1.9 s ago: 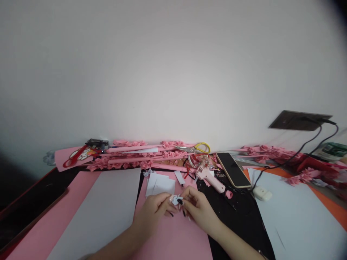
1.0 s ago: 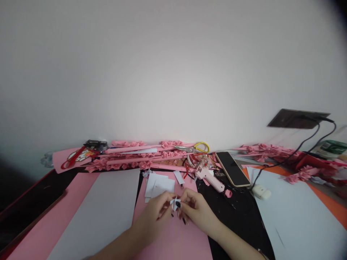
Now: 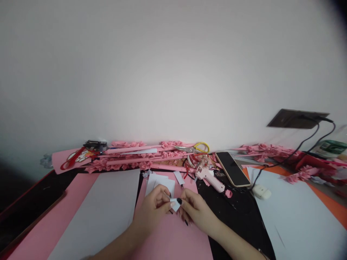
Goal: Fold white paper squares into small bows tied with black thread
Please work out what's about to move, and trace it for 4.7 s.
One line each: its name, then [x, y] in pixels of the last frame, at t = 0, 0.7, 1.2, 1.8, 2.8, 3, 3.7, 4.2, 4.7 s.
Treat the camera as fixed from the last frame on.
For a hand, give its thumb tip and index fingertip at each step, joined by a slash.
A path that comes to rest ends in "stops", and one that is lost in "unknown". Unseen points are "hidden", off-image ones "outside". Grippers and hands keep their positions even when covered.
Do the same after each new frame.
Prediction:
small folded white paper piece: [175, 204] [176, 214] [175, 210] [173, 202] [175, 206] [175, 205] [173, 203] [178, 215] [179, 208]
left hand: [174, 203]/[169, 199] [175, 222]/[177, 202] [176, 218]/[180, 201] [176, 206]/[177, 206] [176, 201]/[181, 209] [175, 198]/[179, 205] [177, 201]/[178, 205] [181, 215]/[179, 222] [182, 211]/[177, 221]
right hand: [178, 198]/[182, 206] [178, 214]/[183, 222] [178, 208]/[185, 216] [182, 202]/[174, 198] [184, 202]/[175, 203] [185, 207]/[174, 202] [186, 207]/[174, 202] [180, 207]/[183, 217] [183, 201]/[174, 200]

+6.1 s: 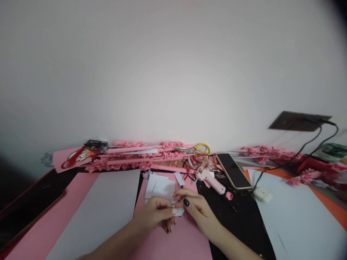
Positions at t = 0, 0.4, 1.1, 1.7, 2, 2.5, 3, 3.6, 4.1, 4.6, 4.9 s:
small folded white paper piece: [178, 210] [178, 208] [177, 207] [175, 207] [175, 205] [175, 207] [178, 211] [175, 206] [175, 203] [178, 213] [180, 213]
left hand: [180, 209]/[174, 221] [180, 208]/[175, 220] [185, 226]/[180, 226] [179, 207]/[175, 214] [179, 207]/[173, 213] [179, 209]/[173, 215] [182, 214]/[180, 217] [181, 207]/[177, 214] [177, 202]/[177, 208] [180, 215]/[179, 222] [181, 215]/[179, 221]
right hand: [185, 201]/[173, 208] [186, 196]/[177, 205] [178, 213]/[187, 226] [188, 197]/[178, 202] [186, 199]/[176, 204] [180, 205]/[176, 209] [179, 206]/[182, 215] [188, 200]/[175, 207] [190, 194]/[176, 204] [178, 205]/[186, 216] [179, 204]/[186, 218]

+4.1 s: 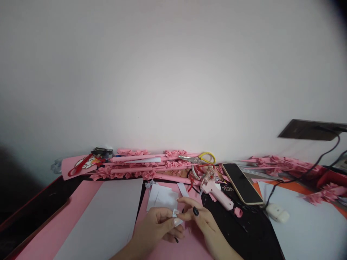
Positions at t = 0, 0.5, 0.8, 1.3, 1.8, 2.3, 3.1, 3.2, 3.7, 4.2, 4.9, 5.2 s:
small folded white paper piece: [177, 218] [181, 230] [183, 231] [182, 228] [179, 220] [181, 230] [179, 220] [179, 220] [182, 232] [184, 232] [180, 230] [183, 232]
left hand: [180, 217]/[180, 224] [183, 233]/[182, 240] [185, 233]/[182, 240] [185, 232]/[183, 239] [182, 220]/[179, 231] [184, 232]/[179, 241] [183, 220]/[181, 229] [181, 220]/[181, 228] [182, 231]/[180, 242] [185, 233]/[183, 241] [178, 231]/[173, 242] [178, 241]/[177, 243]
right hand: [194, 209]/[179, 219] [181, 221]/[190, 234] [182, 220]/[190, 237] [182, 220]/[189, 236] [187, 212]/[183, 217] [182, 222]/[187, 231] [194, 215]/[180, 222] [194, 214]/[180, 224] [182, 222]/[189, 232] [184, 223]/[193, 237] [184, 226]/[188, 238] [185, 223]/[190, 237]

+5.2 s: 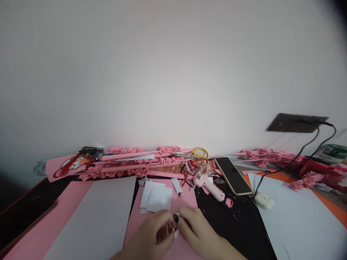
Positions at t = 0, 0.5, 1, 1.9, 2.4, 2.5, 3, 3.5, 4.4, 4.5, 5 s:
small folded white paper piece: [176, 225] [173, 214] [172, 214] [169, 214] [168, 211] [170, 213] [175, 225] [175, 229] [173, 228] [176, 229] [173, 220]
left hand: [171, 234]/[170, 236] [174, 216]/[178, 219] [174, 213]/[178, 219] [172, 208]/[175, 220] [173, 210]/[173, 219] [174, 212]/[175, 221] [178, 227]/[177, 236] [177, 230]/[175, 244] [179, 226]/[176, 238] [179, 229]/[175, 240] [176, 219]/[174, 232]
right hand: [177, 217]/[182, 229] [178, 214]/[179, 226] [179, 210]/[170, 213] [180, 224]/[167, 211] [181, 221]/[168, 209] [182, 216]/[172, 209] [179, 212]/[182, 228] [173, 220]/[175, 228] [174, 218]/[180, 227] [174, 218]/[181, 233] [174, 214]/[178, 222]

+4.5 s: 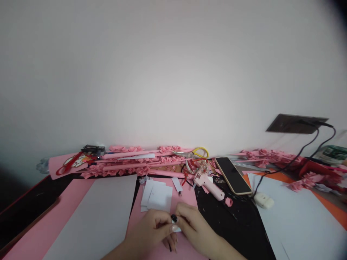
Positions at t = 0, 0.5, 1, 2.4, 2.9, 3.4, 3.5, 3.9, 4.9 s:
small folded white paper piece: [176, 226] [173, 217] [174, 217] [175, 221] [177, 227] [175, 213] [173, 213] [172, 211] [172, 214]
left hand: [179, 226]/[176, 237] [177, 217]/[175, 229] [176, 216]/[176, 230] [179, 222]/[176, 233] [178, 226]/[174, 231] [172, 214]/[172, 222] [172, 214]/[173, 221] [170, 211]/[175, 219] [169, 214]/[168, 225]
right hand: [174, 216]/[182, 230] [174, 211]/[178, 220] [174, 210]/[175, 216] [176, 212]/[181, 223] [178, 218]/[184, 228] [181, 209]/[181, 214] [180, 211]/[179, 215] [180, 209]/[178, 213] [177, 213]/[175, 218]

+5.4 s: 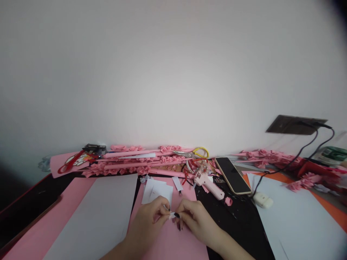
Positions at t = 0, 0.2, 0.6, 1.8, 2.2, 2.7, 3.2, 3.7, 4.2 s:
small folded white paper piece: [172, 215] [173, 213] [173, 212] [173, 214] [174, 219] [174, 223] [174, 221] [171, 215] [174, 218]
left hand: [167, 214]/[167, 216] [168, 213]/[170, 212] [171, 214]/[173, 214] [170, 219]/[173, 217] [170, 226]/[173, 221] [168, 232]/[174, 223] [172, 224]/[175, 217] [171, 218]/[171, 216] [173, 219]/[170, 228]
right hand: [180, 214]/[178, 222] [179, 212]/[177, 218] [178, 210]/[176, 215] [183, 214]/[183, 222] [183, 220]/[182, 227] [185, 224]/[183, 228] [181, 220]/[178, 230] [178, 213]/[178, 224] [179, 212]/[182, 222]

